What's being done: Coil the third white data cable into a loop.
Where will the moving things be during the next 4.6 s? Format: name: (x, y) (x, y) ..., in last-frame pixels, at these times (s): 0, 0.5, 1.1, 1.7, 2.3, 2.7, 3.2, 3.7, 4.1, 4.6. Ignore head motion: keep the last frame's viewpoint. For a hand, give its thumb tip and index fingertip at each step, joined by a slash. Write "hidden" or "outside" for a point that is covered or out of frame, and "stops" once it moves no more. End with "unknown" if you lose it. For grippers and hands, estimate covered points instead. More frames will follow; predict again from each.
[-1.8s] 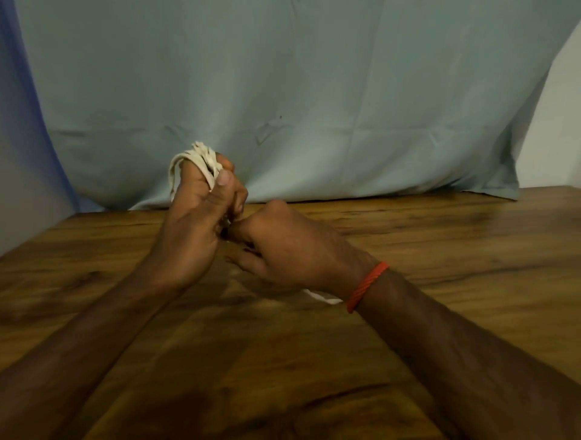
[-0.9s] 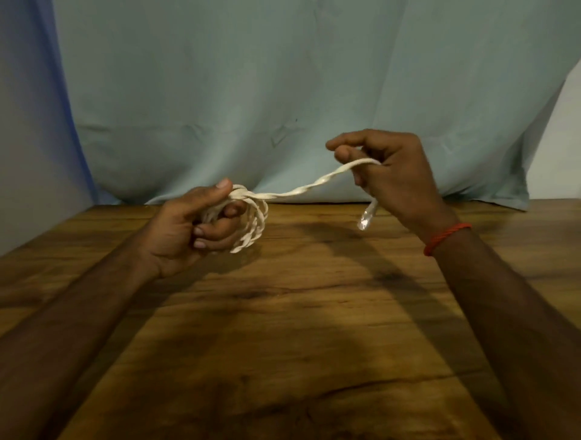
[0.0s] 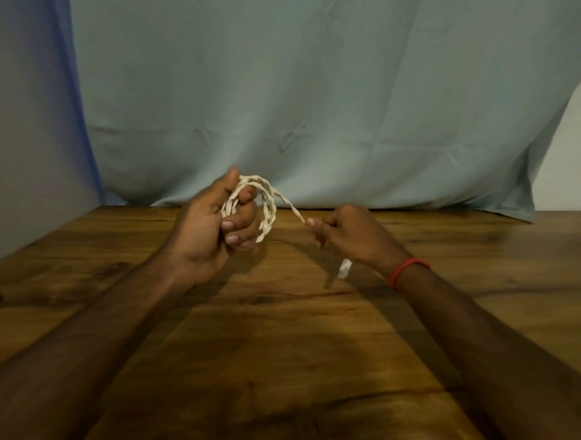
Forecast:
white twisted data cable: (256, 201) (259, 178) (241, 174) (232, 169) (252, 191) (266, 228) (273, 259) (285, 250) (261, 220) (264, 218)
left hand: (239, 169)/(244, 201) (286, 188)/(292, 190) (284, 201)/(271, 186) (282, 199)/(266, 182) (279, 199)/(269, 218) (248, 171)/(271, 234) (246, 174)/(275, 234) (273, 184)/(294, 231) (231, 170)/(242, 208) (236, 164)/(248, 206)
right hand: (306, 218)/(319, 246) (260, 237)/(263, 254) (261, 213)/(248, 223) (262, 196)/(258, 208) (276, 185)/(265, 219) (274, 195)/(271, 172) (268, 204)/(278, 219) (283, 186)/(293, 215) (273, 204)/(269, 225) (277, 208)/(271, 180)

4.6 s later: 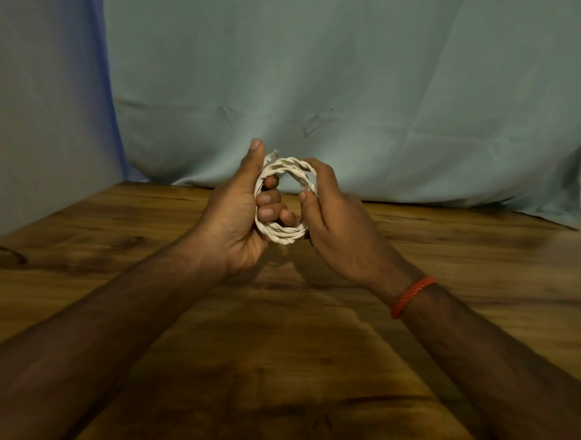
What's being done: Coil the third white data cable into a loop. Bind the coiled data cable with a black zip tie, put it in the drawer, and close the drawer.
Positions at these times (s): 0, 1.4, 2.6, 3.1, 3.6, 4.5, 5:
white twisted data cable: (286, 200) (246, 192) (241, 191) (252, 209) (256, 210) (257, 214) (262, 202)
black zip tie: (13, 253) (13, 253) hidden hidden (314, 231) (270, 272) (249, 207)
left hand: (261, 140)/(270, 185) (223, 148)/(233, 173) (216, 159)/(226, 170) (228, 170)/(242, 189) (236, 182)/(251, 191) (244, 185)/(251, 191) (250, 183)/(259, 202)
right hand: (300, 190)/(296, 160) (264, 178)/(284, 149) unknown

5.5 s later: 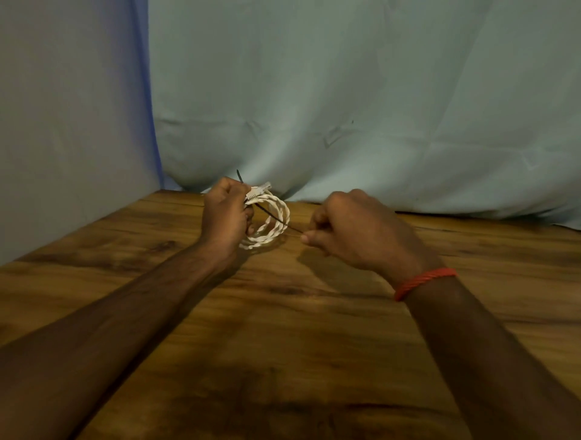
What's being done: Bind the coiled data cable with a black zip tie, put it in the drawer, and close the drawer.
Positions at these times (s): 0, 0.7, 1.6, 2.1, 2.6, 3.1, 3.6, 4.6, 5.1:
white twisted data cable: (266, 218) (266, 228) (271, 235) (275, 234) (289, 231) (297, 230) (293, 232) (292, 238) (295, 249)
black zip tie: (289, 226) (289, 195) (310, 197) (312, 229) (304, 260) (300, 263) (295, 263) (293, 261) (297, 272)
left hand: (247, 188)/(249, 194) (255, 190)/(256, 201) (266, 199)/(265, 209) (275, 197)/(271, 207) (293, 201)/(287, 209) (300, 205)/(292, 208) (299, 202)/(289, 207) (301, 203)/(291, 210) (303, 208)/(299, 215)
right hand: (296, 239)/(313, 233) (330, 162)/(325, 144) (367, 139)/(362, 142) (354, 158)/(349, 150) (307, 188)/(311, 184) (309, 189)/(313, 188) (309, 191)/(313, 191) (304, 198)/(304, 199) (303, 196)/(308, 201)

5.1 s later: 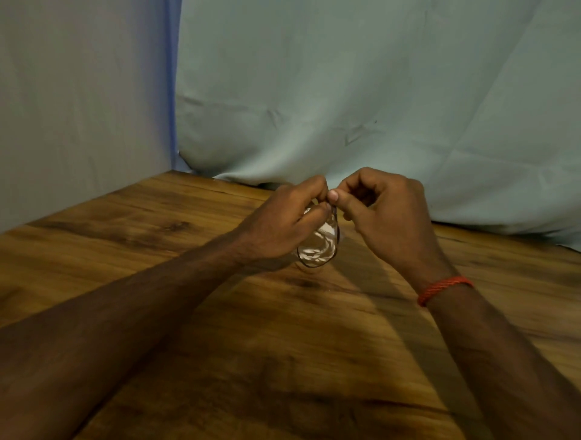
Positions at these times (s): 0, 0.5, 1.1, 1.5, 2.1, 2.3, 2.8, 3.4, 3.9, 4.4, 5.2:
white twisted data cable: (318, 241) (318, 241) (323, 258) (323, 250) (337, 250) (329, 247) (330, 249) (331, 238) (357, 235) (346, 245) (328, 230)
black zip tie: (318, 264) (334, 250) (355, 210) (357, 200) (390, 195) (374, 189) (370, 189) (382, 166) (408, 165) (364, 198) (366, 205)
left hand: (328, 200)/(327, 207) (335, 208)/(328, 213) (354, 229)/(338, 227) (341, 213)/(332, 220) (354, 216)/(337, 227) (344, 215)/(327, 226) (348, 214)/(329, 224) (338, 189)/(330, 205) (359, 189)/(347, 211) (356, 197)/(333, 220) (323, 184)/(322, 210)
right hand: (332, 188)/(335, 193) (341, 177)/(344, 191) (401, 149)/(399, 168) (415, 150)/(407, 167) (466, 149)/(449, 161) (434, 156)/(424, 170) (352, 171)/(356, 179) (344, 183)/(345, 175) (367, 184)/(371, 177) (331, 220)/(342, 216) (327, 209)/(360, 185)

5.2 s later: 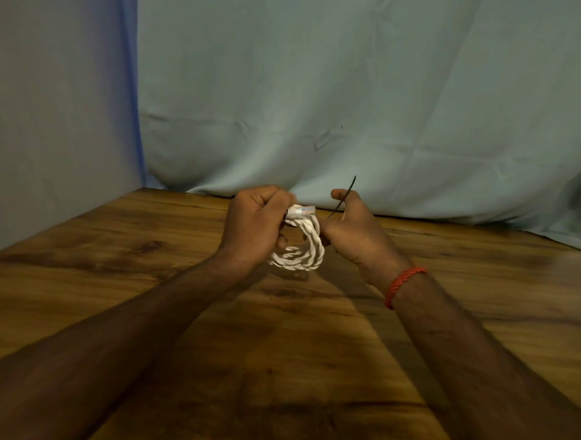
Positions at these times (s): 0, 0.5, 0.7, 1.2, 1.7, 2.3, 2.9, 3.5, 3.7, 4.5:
white twisted data cable: (299, 239) (291, 228) (284, 228) (281, 222) (280, 213) (276, 202) (276, 237) (306, 243) (304, 249) (298, 243)
black zip tie: (334, 210) (298, 251) (297, 251) (278, 222) (271, 220) (269, 203) (278, 209) (327, 186) (323, 189) (301, 198)
left hand: (291, 193)/(292, 219) (275, 187)/(283, 204) (271, 189)/(276, 206) (276, 192)/(275, 211) (270, 180)/(270, 207) (262, 168)/(248, 205) (272, 174)/(262, 207) (310, 203)/(297, 220) (313, 213)/(300, 225) (302, 209)/(293, 201)
right hand: (298, 218)/(329, 191) (312, 189)/(333, 162) (279, 208)/(284, 208) (282, 226)/(288, 234) (271, 232)/(297, 252) (256, 235)/(284, 257) (286, 213)/(288, 235) (323, 177)/(313, 187) (320, 180)/(305, 189) (315, 172)/(302, 188)

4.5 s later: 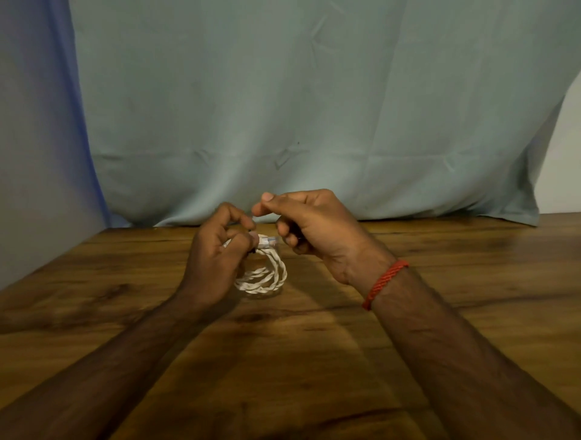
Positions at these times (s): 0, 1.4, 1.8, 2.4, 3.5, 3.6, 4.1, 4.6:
white twisted data cable: (261, 266) (244, 247) (246, 240) (249, 244) (242, 255) (244, 256) (253, 248) (256, 238)
black zip tie: (257, 221) (240, 255) (238, 244) (242, 237) (255, 205) (254, 211) (260, 202) (256, 209)
left hand: (259, 232)/(251, 226) (232, 215)/(240, 231) (228, 214)/(236, 232) (234, 218)/(238, 234) (221, 212)/(237, 220) (219, 212)/(235, 221) (231, 213)/(238, 222) (244, 211)/(245, 215)
right hand: (266, 196)/(257, 212) (244, 250)/(246, 245) (234, 253)/(248, 261) (247, 251)/(247, 251) (264, 192)/(241, 221) (256, 201)/(240, 218) (257, 204)/(265, 187) (274, 201)/(268, 192)

